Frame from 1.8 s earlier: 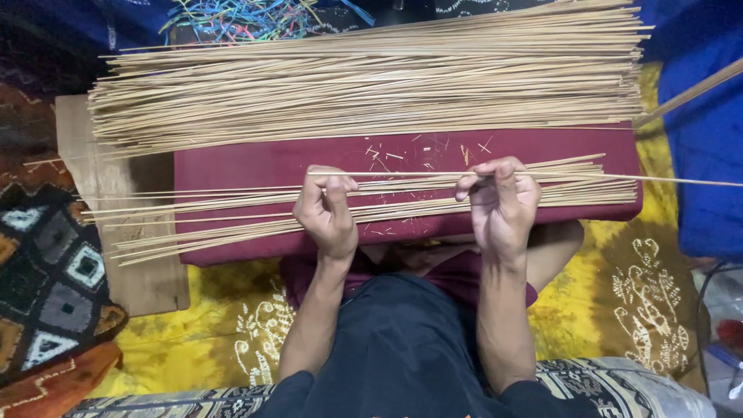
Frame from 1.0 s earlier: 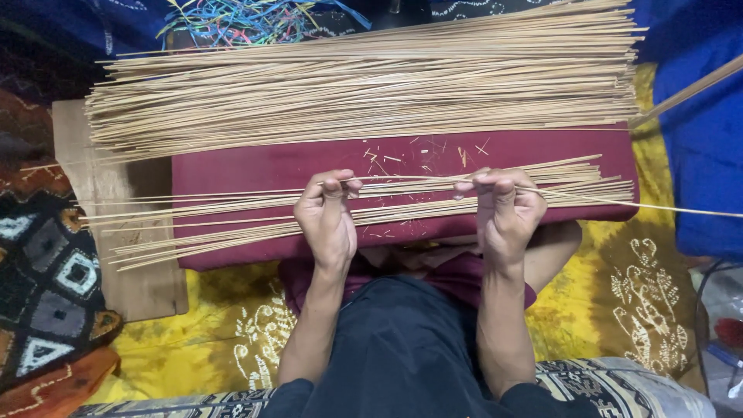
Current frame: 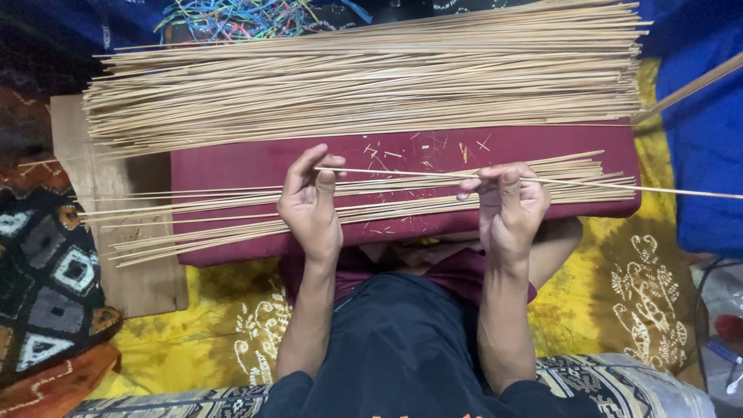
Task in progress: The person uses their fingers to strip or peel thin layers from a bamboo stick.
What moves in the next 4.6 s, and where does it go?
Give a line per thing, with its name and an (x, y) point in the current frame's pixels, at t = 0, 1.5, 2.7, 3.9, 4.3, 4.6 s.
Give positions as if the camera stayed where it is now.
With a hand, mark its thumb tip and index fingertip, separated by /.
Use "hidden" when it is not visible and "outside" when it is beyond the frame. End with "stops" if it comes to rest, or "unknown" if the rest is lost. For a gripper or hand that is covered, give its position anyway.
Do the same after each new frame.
thin bamboo stick: (550, 181) (549, 176) (544, 178) (542, 172) stops
left hand: (329, 168)/(325, 150) (348, 174)/(354, 174) (376, 157)/(381, 160) (367, 161)/(359, 170) (318, 157)/(323, 135) (309, 163)/(319, 159)
right hand: (513, 171)/(488, 175) (516, 165)/(489, 169) (503, 165)/(478, 168) (490, 157)/(468, 160) (491, 155)/(467, 160) (496, 159)/(471, 165)

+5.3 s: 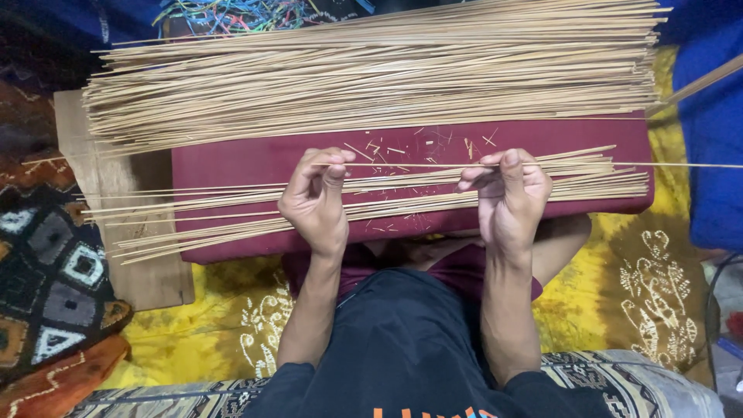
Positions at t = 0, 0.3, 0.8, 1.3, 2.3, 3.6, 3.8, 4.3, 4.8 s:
left hand: (342, 161)/(345, 162) (349, 169)/(371, 183) (353, 170)/(372, 172) (378, 174)/(376, 178) (371, 175)/(387, 175) (361, 166)/(371, 175) (379, 164)/(386, 170) (368, 159)/(374, 171) (387, 166)/(390, 173)
right hand: (515, 154)/(489, 163) (519, 152)/(493, 161) (527, 164)/(499, 170) (529, 168)/(499, 173) (519, 166)/(492, 171) (519, 162)/(494, 167) (519, 162)/(493, 166) (519, 162)/(495, 166) (512, 163)/(487, 168)

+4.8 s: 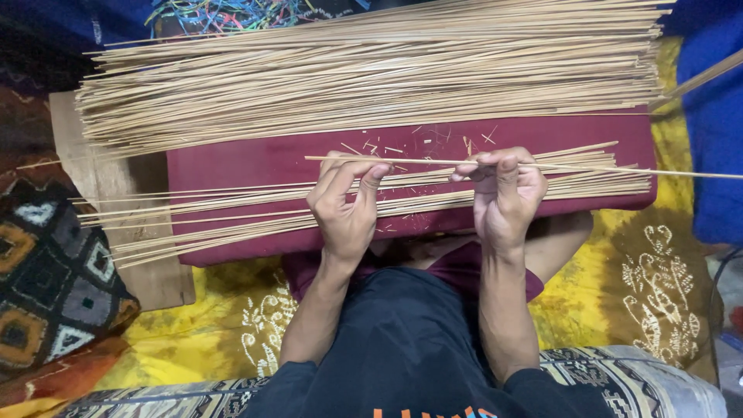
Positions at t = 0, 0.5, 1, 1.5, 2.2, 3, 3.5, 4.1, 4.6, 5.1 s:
thin bamboo stick: (546, 166) (547, 166) (547, 165) (539, 165) (539, 164) (535, 182) (530, 176) (528, 174) (529, 175) (523, 167)
left hand: (384, 162)/(386, 169) (392, 169)/(394, 175) (378, 165)/(375, 172) (386, 165)/(388, 164) (394, 173)/(389, 161) (374, 156)/(382, 168) (372, 159)/(380, 167) (360, 171)/(375, 161) (377, 161)/(379, 171) (384, 165)/(384, 175)
right hand: (512, 157)/(486, 162) (513, 157)/(487, 161) (519, 154)/(491, 159) (510, 158)/(483, 164) (506, 155)/(481, 162) (493, 172)/(469, 173) (487, 171)/(465, 169) (487, 169)/(467, 167) (489, 171)/(468, 170) (488, 164)/(467, 163)

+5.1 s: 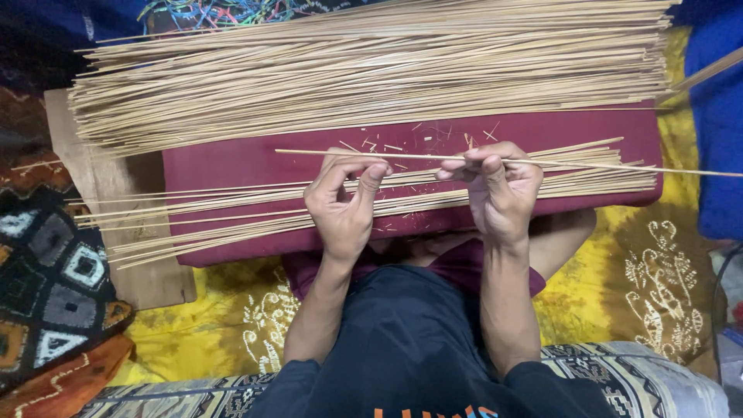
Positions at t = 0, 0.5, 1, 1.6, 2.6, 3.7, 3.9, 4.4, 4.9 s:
thin bamboo stick: (528, 161) (528, 159) (531, 157) (530, 163) (531, 175) (524, 178) (524, 179) (522, 175) (528, 170)
left hand: (384, 160)/(385, 170) (390, 169)/(391, 177) (377, 147)/(374, 148) (394, 163)/(389, 166) (416, 179)/(421, 173) (407, 175)/(411, 181) (405, 173)/(412, 177) (417, 185)/(422, 189) (399, 203)/(399, 211)
right hand: (492, 158)/(470, 157) (495, 158)/(473, 155) (498, 156)/(473, 154) (488, 158)/(469, 164) (491, 170)/(469, 173) (481, 177)/(462, 175) (477, 175)/(458, 174) (482, 172)/(459, 170) (494, 171)/(470, 165)

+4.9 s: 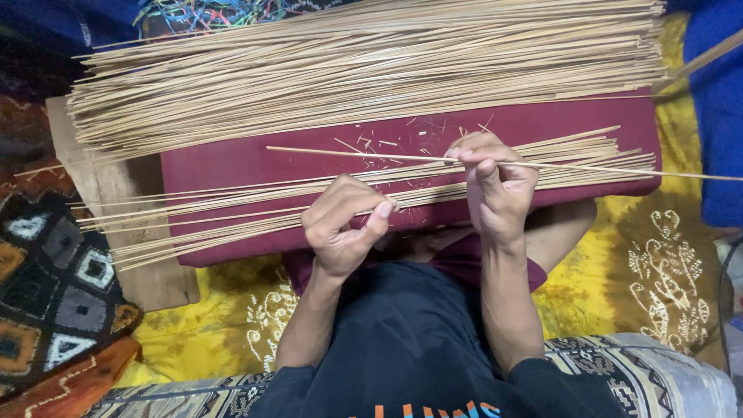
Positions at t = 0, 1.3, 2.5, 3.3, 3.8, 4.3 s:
thin bamboo stick: (520, 164) (490, 137) (467, 136) (469, 162) (462, 158) (464, 170)
left hand: (390, 200)/(391, 208) (322, 158)/(336, 157) (327, 152)/(337, 151) (339, 156)/(348, 155) (330, 155)/(337, 154) (342, 164)/(349, 164)
right hand: (486, 165)/(463, 161) (447, 158)/(449, 144) (518, 126)/(503, 134) (444, 168)/(440, 164) (437, 187)/(441, 148) (462, 177)/(458, 172)

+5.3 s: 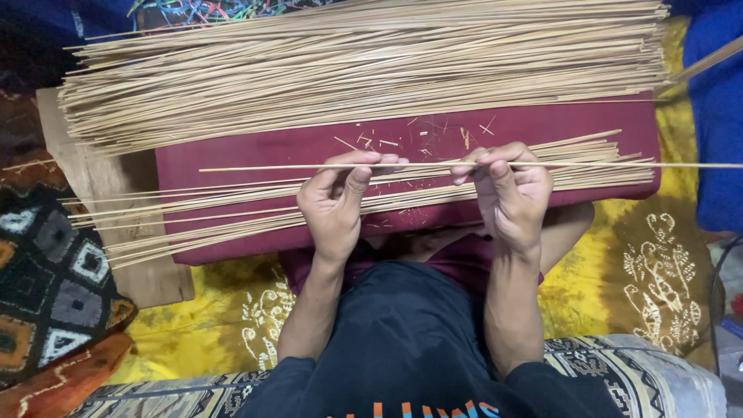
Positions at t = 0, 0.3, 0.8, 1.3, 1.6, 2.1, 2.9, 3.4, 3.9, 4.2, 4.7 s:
thin bamboo stick: (476, 164) (484, 163) (484, 160) (492, 154) (496, 154) (485, 169) (479, 174) (473, 172) (461, 163) (441, 153) (448, 156)
left hand: (375, 165)/(379, 157) (342, 159)/(359, 156) (324, 167)/(340, 179) (345, 169)/(354, 164) (352, 165)/(366, 167) (355, 164)/(355, 162) (390, 174)/(399, 179) (399, 176)/(408, 176) (390, 167)/(389, 169) (342, 158)/(345, 161) (364, 162)/(363, 167)
right hand: (498, 162)/(483, 164) (506, 162)/(488, 163) (523, 158)/(503, 160) (519, 149)/(500, 150) (521, 150)/(504, 151) (508, 168)/(490, 168) (501, 172)/(483, 172) (463, 180)/(467, 161) (436, 171)/(440, 160) (449, 113)/(452, 105) (448, 180)/(422, 152)

